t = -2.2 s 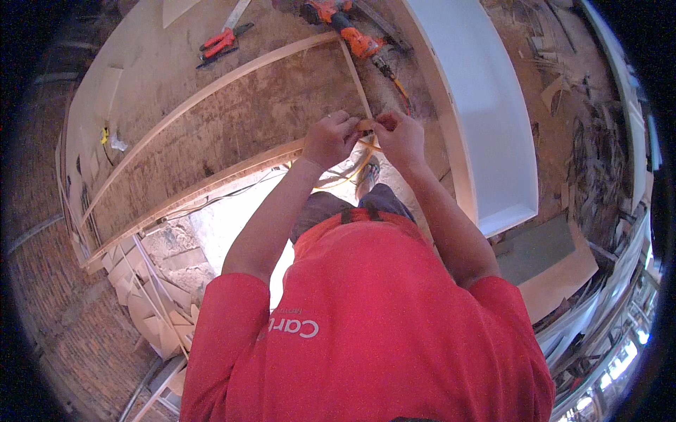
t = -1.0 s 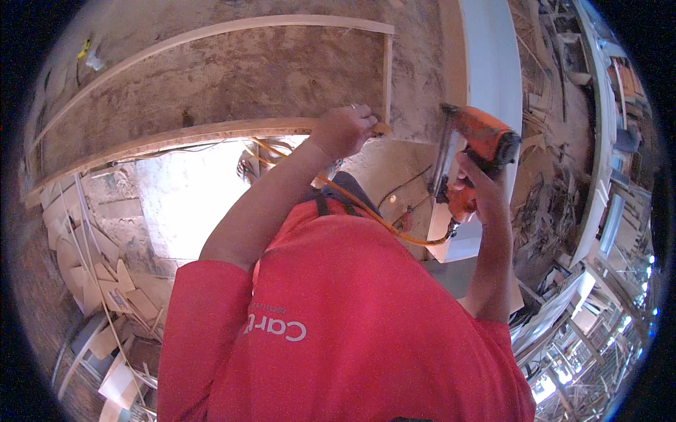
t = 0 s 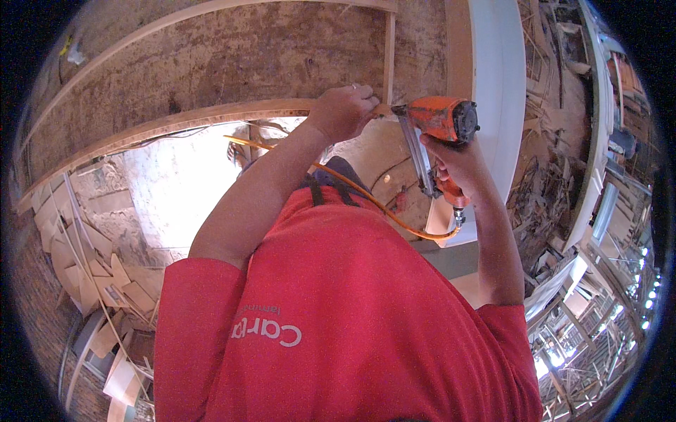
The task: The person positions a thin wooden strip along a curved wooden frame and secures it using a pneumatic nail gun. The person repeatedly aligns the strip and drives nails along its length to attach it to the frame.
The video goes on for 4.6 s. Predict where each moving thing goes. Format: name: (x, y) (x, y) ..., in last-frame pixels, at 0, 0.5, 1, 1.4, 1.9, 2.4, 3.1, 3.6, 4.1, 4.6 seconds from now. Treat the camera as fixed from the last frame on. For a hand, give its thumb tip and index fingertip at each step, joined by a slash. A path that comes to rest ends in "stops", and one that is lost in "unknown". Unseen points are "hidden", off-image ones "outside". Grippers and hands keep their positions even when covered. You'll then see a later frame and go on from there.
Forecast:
orange pneumatic nail gun with hose: (439, 127) (440, 125) (433, 125) (447, 122) (449, 121) (449, 117) (448, 118) (424, 224) (412, 226) (412, 206)
thin wooden strip: (211, 112) (211, 113) (210, 117) (208, 110) (224, 99) (226, 100) (209, 102) (158, 115) (328, 83) (327, 85)
left hand: (371, 115)/(369, 109) (371, 115)/(369, 107) (367, 117)/(363, 112) (368, 111)/(365, 107) (378, 107)/(381, 95) (382, 107)/(382, 99) (355, 101)/(365, 75) (331, 102)/(338, 92) (318, 92)/(326, 82) (323, 95)/(335, 83)
right hand: (421, 136)/(430, 134) (421, 137)/(428, 132) (417, 144)/(427, 127) (427, 134)/(435, 137) (430, 131)/(433, 131) (430, 130)/(433, 131) (427, 129)/(436, 131) (404, 209)/(408, 216) (394, 218)/(396, 222) (394, 199)/(400, 202)

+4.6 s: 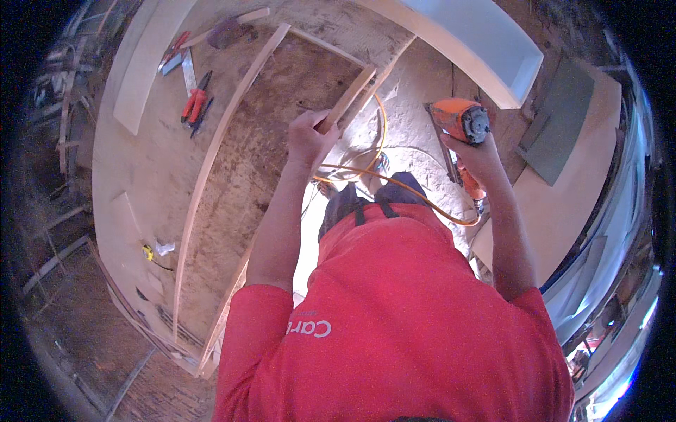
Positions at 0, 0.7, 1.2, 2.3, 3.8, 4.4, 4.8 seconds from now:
orange pneumatic nail gun with hose: (458, 124) (394, 71) (398, 68) (379, 87) (366, 112) (365, 109) (356, 118)
thin wooden strip: (330, 119) (255, 249) (260, 241) (263, 243) (329, 142) (330, 140) (333, 138)
left hand: (334, 126)/(331, 113) (349, 125)/(344, 112) (350, 124)/(344, 117) (351, 125)/(346, 122) (327, 153)/(322, 148) stops
right hand: (444, 134)/(452, 130) (381, 94)/(389, 90) (386, 90)/(394, 89) (372, 111)/(381, 106) (349, 136)/(363, 130) (352, 137)/(365, 132) (342, 147)/(354, 139)

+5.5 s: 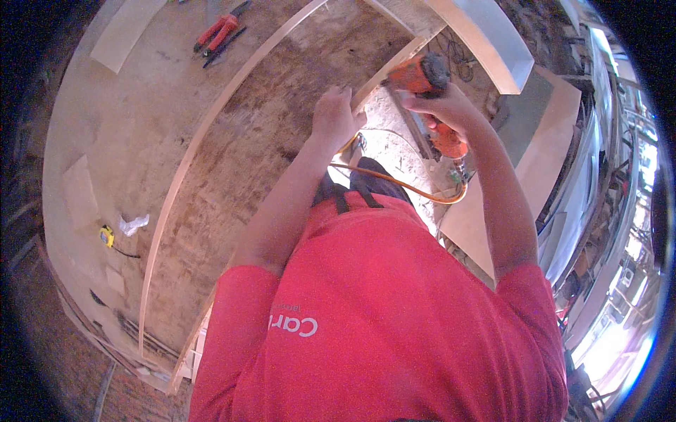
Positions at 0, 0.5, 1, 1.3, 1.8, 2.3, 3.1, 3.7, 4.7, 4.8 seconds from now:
orange pneumatic nail gun with hose: (419, 79) (470, 135) (469, 161) (463, 164) (408, 101) (395, 93) (392, 94) (375, 103) (412, 146) (426, 160)
thin wooden strip: (359, 97) (331, 119) (320, 114) (319, 114) (340, 114) (344, 114) (345, 115) (336, 115) (302, 151) (295, 147)
left hand: (359, 111)/(349, 99) (332, 130)/(325, 123) (319, 128)/(314, 122) (318, 128)/(312, 125) (332, 128)/(327, 123) (338, 127)/(334, 119) (339, 127)/(335, 119) (333, 125)/(329, 120) (296, 164)/(291, 163) (290, 162)/(286, 161)
right hand: (406, 102)/(415, 98) (452, 145)/(459, 149) (456, 170)/(462, 168) (451, 174)/(455, 170) (391, 121)/(402, 121) (379, 116)/(393, 116) (376, 119)/(387, 116) (362, 122)/(369, 101) (397, 157)/(405, 150) (413, 168)/(419, 166)

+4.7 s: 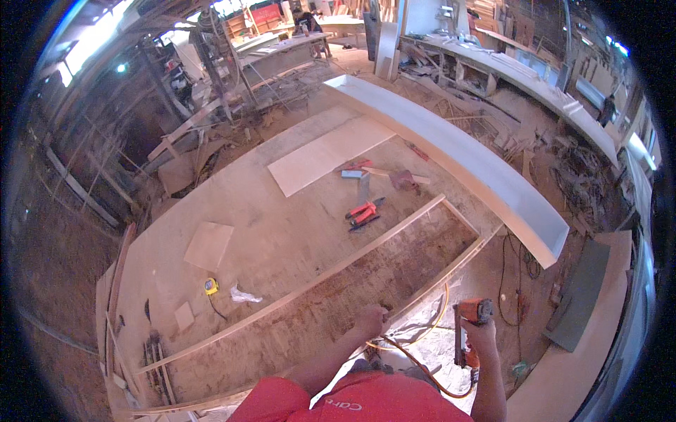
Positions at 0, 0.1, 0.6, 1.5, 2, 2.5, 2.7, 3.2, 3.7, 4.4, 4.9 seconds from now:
orange pneumatic nail gun with hose: (473, 314) (483, 325) (512, 365) (478, 289) (460, 271) (464, 268) (465, 268) (459, 278) (448, 284) stops
thin wooden strip: (393, 314) (388, 312) (389, 307) (417, 295) (419, 298) (421, 298) (422, 298) (418, 300) stops
left hand: (385, 323)/(382, 321) (381, 321)/(378, 320) (381, 316)/(378, 307) (411, 306)/(407, 299) (415, 306)/(410, 302) (415, 307)/(411, 304) (415, 307)/(411, 303) (415, 309)/(411, 305) (412, 307)/(409, 301) (415, 307)/(410, 304) (413, 309)/(410, 274)
right hand: (462, 322)/(468, 318) (472, 331)/(477, 331) (500, 368)/(503, 369) (466, 301)/(474, 303) (448, 285)/(456, 289) (454, 282)/(461, 285) (454, 282)/(460, 283) (447, 291)/(453, 293) (436, 299)/(443, 300) (434, 299)/(440, 295) (432, 303)/(439, 302)

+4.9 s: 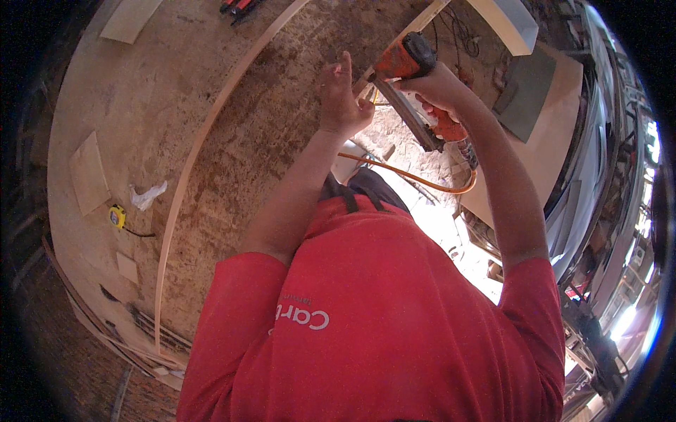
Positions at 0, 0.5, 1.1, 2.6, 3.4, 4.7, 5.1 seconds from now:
orange pneumatic nail gun with hose: (404, 61) (434, 86) (460, 143) (391, 79) (375, 93) (390, 125) (387, 130)
thin wooden strip: (360, 85) (334, 115) (311, 117) (334, 118) (335, 118) (302, 154) (301, 154)
left hand: (360, 98)/(344, 53) (336, 119)/(321, 101) (313, 127)/(304, 120) (333, 128)/(328, 125) (334, 127)/(329, 121) (303, 166)/(295, 158) (301, 168)/(294, 160)
right hand: (394, 88)/(401, 84) (419, 102)/(428, 104) (449, 150)/(453, 151) (378, 104)/(385, 97) (366, 122)/(376, 114) (371, 146)/(381, 142) (367, 154)/(378, 148)

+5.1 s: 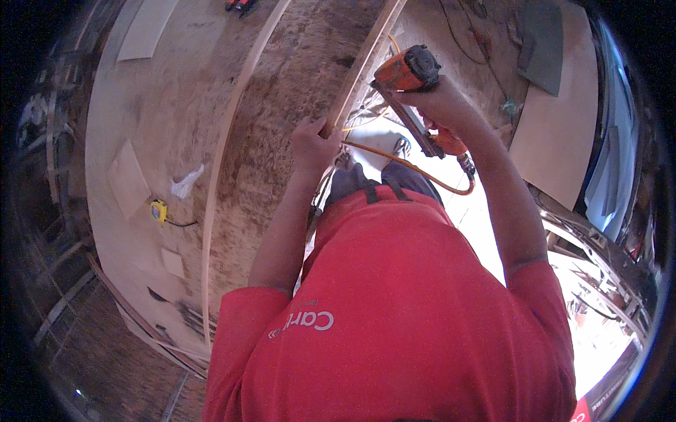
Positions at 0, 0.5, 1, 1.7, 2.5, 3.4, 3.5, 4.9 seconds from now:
orange pneumatic nail gun with hose: (407, 74) (378, 70) (372, 73) (371, 79) (480, 151) (474, 207) (471, 205) (349, 113)
thin wooden strip: (332, 120) (342, 115) (343, 117) (345, 115) (312, 159) (312, 152) (313, 153) (330, 145)
left hand: (335, 132)/(326, 128) (343, 128)/(335, 124) (346, 128)/(336, 120) (347, 127)/(337, 121) (318, 166)/(306, 154) (314, 166)/(302, 154) (315, 166)/(303, 154) (327, 160)/(322, 158)
right hand: (393, 97)/(404, 95) (373, 100)/(380, 93) (372, 103)/(375, 87) (368, 108)/(374, 96) (467, 161)/(474, 161) (466, 218)/(469, 219) (463, 217)/(466, 218) (346, 143)/(356, 130)

